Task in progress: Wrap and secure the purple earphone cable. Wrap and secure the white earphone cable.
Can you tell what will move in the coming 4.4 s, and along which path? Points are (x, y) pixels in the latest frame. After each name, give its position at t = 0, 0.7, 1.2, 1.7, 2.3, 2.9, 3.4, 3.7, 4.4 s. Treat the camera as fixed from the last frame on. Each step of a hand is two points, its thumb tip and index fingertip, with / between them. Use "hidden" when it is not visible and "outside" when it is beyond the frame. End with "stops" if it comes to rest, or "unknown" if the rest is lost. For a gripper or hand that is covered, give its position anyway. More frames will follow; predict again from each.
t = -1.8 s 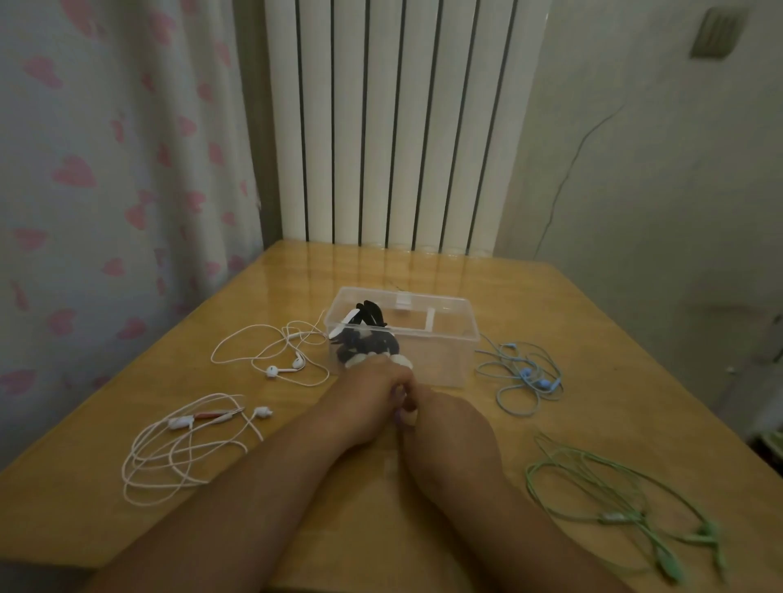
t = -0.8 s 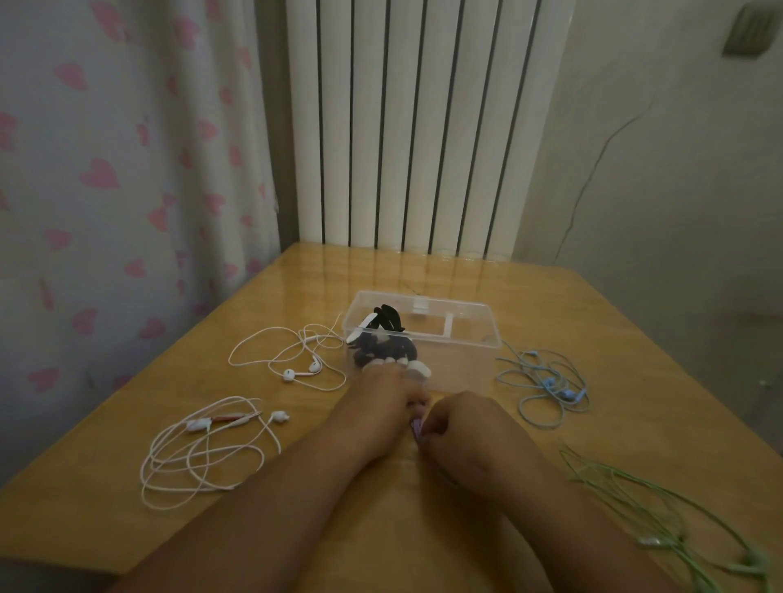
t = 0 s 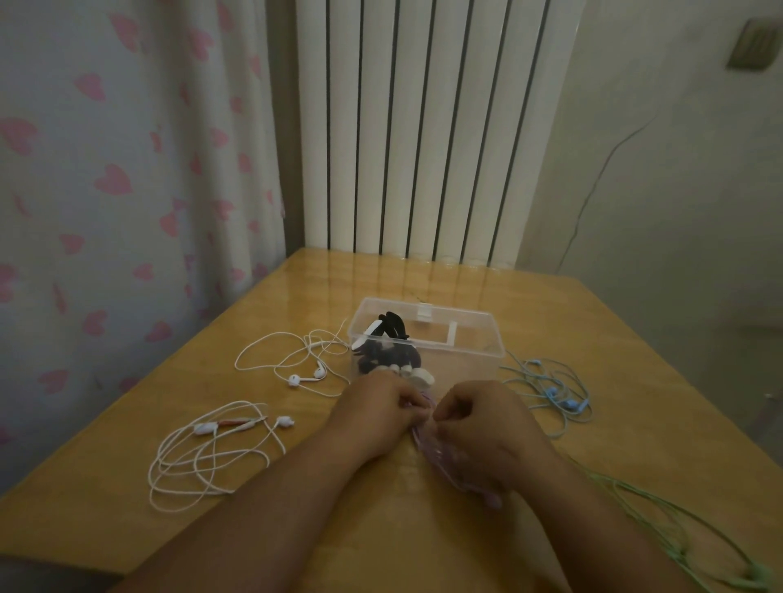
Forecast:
purple earphones: (440, 455) (419, 436) stops
white earphones with rose-gold remote: (212, 452) (212, 452) (212, 452) (208, 451) (222, 409) (213, 423) (222, 443) (217, 431) (213, 340)
left hand: (430, 406)/(432, 401) (356, 370)/(366, 366) (245, 387)/(251, 382) (223, 416)/(216, 422) (231, 383)/(240, 387) (196, 354)/(205, 371) (207, 357)/(221, 369) (207, 348)/(218, 361) (154, 338)/(175, 353)
right hand: (433, 422)/(435, 424) (383, 376)/(379, 372) (258, 414)/(264, 370) (250, 430)/(250, 426) (311, 367)/(298, 356) (311, 378)/(310, 398) (283, 399)/(286, 383) (246, 393)/(255, 405) (324, 332)/(314, 349)

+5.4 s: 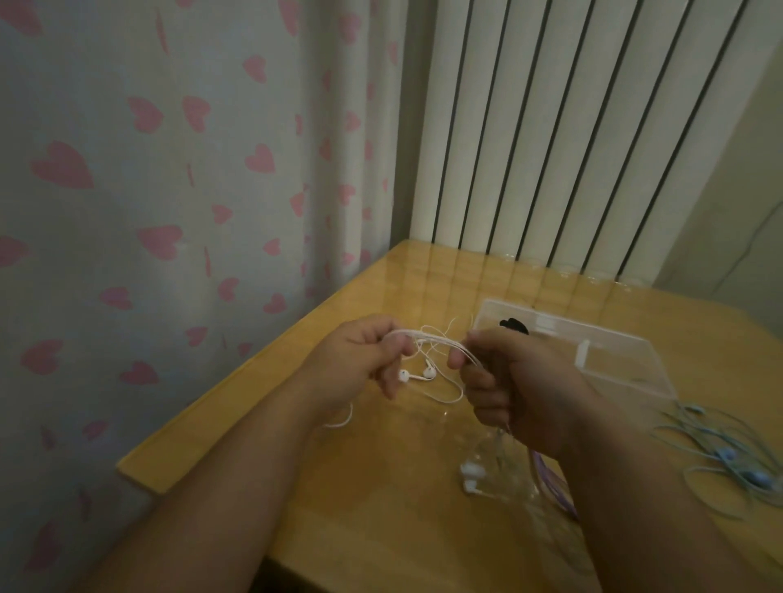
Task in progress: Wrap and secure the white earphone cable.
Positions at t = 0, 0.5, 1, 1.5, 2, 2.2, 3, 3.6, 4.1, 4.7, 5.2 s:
white earphones with rose-gold remote: (431, 340) (400, 314) (428, 281) (417, 331) (425, 344) (412, 336) (406, 326) (390, 350) (374, 353) (377, 331) (378, 329)
left hand: (409, 338)/(413, 353) (342, 296)/(356, 307) (368, 331)/(367, 343) (410, 328)/(411, 320) (401, 299)/(402, 302) (350, 283)/(364, 290) (344, 266)/(366, 248) (320, 270)/(330, 285) (313, 273)/(326, 273) (292, 265)/(332, 265) (298, 260)/(337, 257)
right hand: (462, 338)/(451, 368) (466, 336)/(464, 361) (493, 313)/(472, 319) (456, 352)/(441, 360) (431, 353)/(433, 392) (437, 361)/(433, 388) (443, 356)/(436, 385) (410, 426)/(420, 383) (379, 416)/(389, 419) (419, 369)/(422, 408) (420, 368)/(421, 402)

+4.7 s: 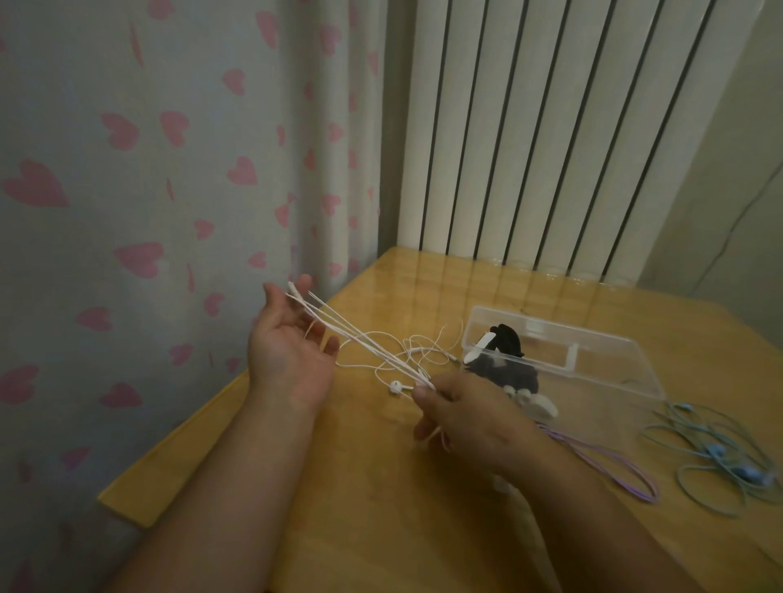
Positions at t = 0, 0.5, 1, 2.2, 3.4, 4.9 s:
white earphones with rose-gold remote: (367, 342) (368, 340) (366, 358) (433, 372) (450, 364) (416, 349)
left hand: (277, 279)/(318, 276) (284, 273)/(323, 268) (294, 294)/(327, 298) (424, 355)/(419, 365) (424, 363)/(436, 349) (385, 326)/(394, 318)
right hand: (411, 380)/(415, 420) (412, 379)/(414, 413) (418, 361)/(423, 409) (452, 356)/(442, 362) (504, 336)/(479, 328) (436, 360)/(423, 394)

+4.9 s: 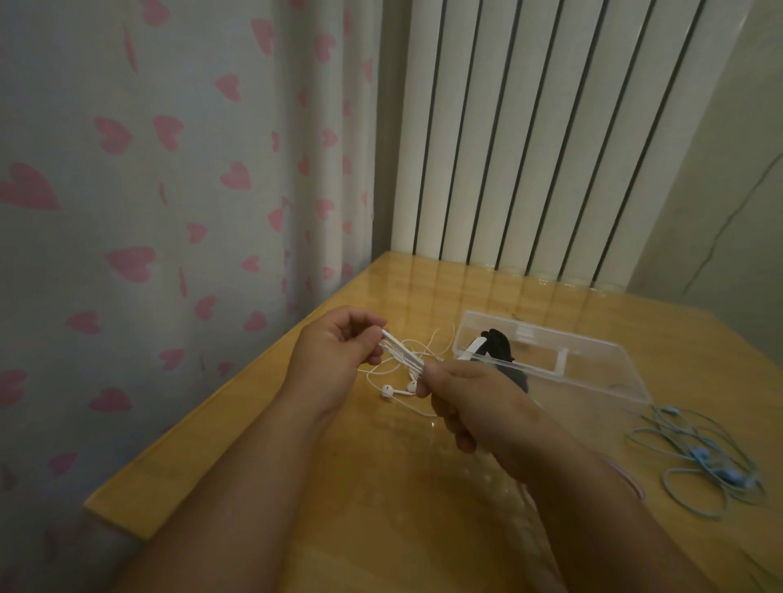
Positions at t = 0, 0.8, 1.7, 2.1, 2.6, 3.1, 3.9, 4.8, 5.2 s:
white earphones with rose-gold remote: (406, 355) (416, 340) (440, 417) (496, 449) (536, 456) (537, 483) (534, 487) (438, 459) (438, 459)
left hand: (376, 331)/(385, 323) (402, 339)/(438, 334) (421, 394)/(433, 391) (481, 427)/(491, 427) (510, 427)/(509, 419) (518, 430)/(524, 420) (522, 442)/(519, 447) (493, 402)/(514, 402) (423, 371)/(442, 362)
right hand: (426, 365)/(413, 399) (424, 353)/(424, 380) (444, 413)/(439, 408) (494, 445)/(478, 429) (523, 457)/(513, 452) (524, 489)/(519, 471) (529, 499)/(520, 473) (565, 414)/(551, 413) (473, 384)/(457, 383)

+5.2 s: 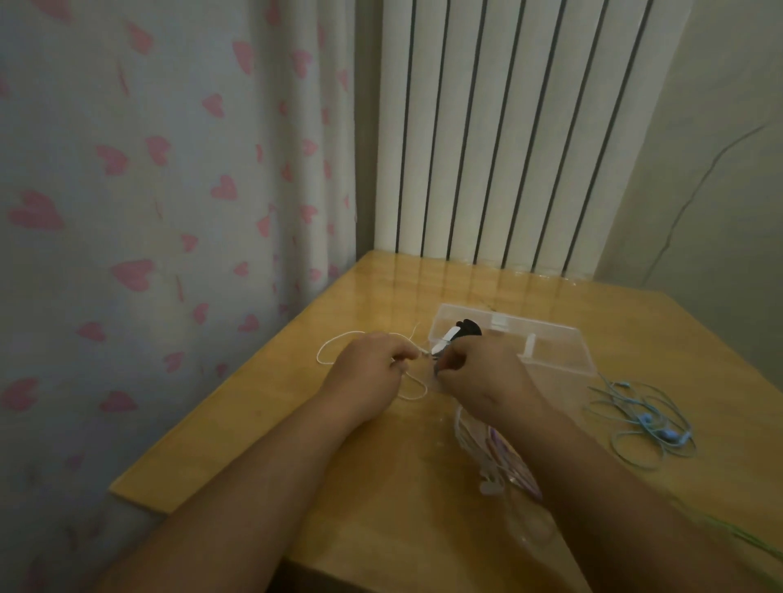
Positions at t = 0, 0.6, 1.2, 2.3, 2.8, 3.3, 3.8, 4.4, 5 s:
plain white earphones: (367, 348) (365, 348) (358, 335) (359, 377) (359, 380) (354, 383) (331, 376) (331, 379) (333, 390)
left hand: (402, 359)/(419, 350) (343, 361)/(352, 352) (322, 326)/(323, 328) (369, 365)/(363, 368) (339, 355)/(357, 351) (363, 366)/(365, 367) (314, 311)/(315, 306) (272, 294)/(277, 291) (306, 305)/(321, 322)
right hand: (445, 367)/(431, 367) (369, 379)/(365, 351) (380, 326)/(371, 327) (416, 304)/(407, 302) (415, 304)/(406, 301) (415, 298)/(404, 297) (403, 307)/(402, 293) (387, 312)/(383, 332) (418, 293)/(405, 303)

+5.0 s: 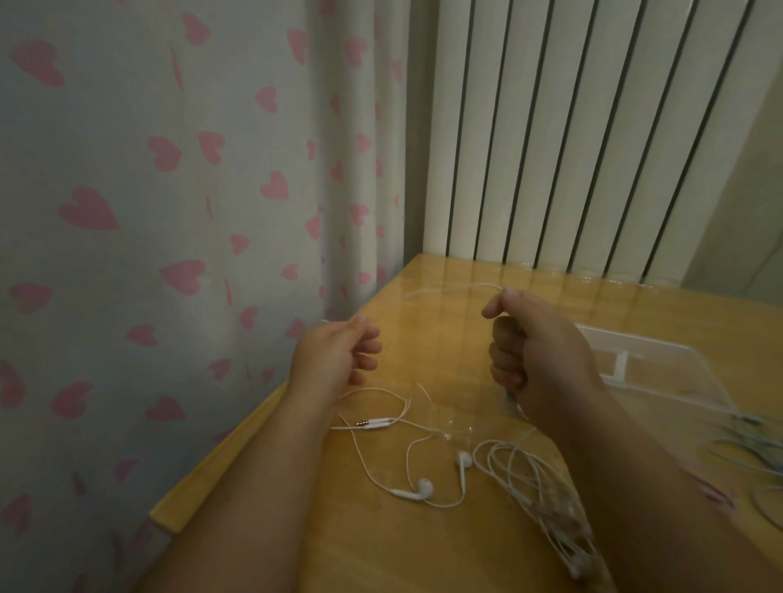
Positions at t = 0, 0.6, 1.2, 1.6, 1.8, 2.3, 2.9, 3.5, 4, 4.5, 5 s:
plain white earphones: (398, 416) (399, 416) (393, 412) (397, 399) (396, 399) (398, 400) (392, 401) (380, 401) (406, 411) (417, 386) (401, 395)
left hand: (362, 312)/(379, 332) (381, 322)/(390, 340) (349, 317)/(364, 326) (383, 329)/(397, 337) (377, 328)/(388, 337) (374, 319)/(388, 323) (368, 313)/(382, 315) (367, 331)/(372, 343) (409, 425)/(395, 418) (386, 347)/(399, 349) (388, 330)/(402, 332)
right hand: (499, 301)/(484, 313) (479, 332)/(461, 320) (503, 297)/(478, 306) (475, 299)/(452, 299) (471, 310)/(460, 289) (431, 362)/(437, 368) (420, 366)/(418, 334) (354, 440)/(396, 417) (433, 431)/(439, 425) (459, 380)/(456, 364) (392, 366)/(392, 359)

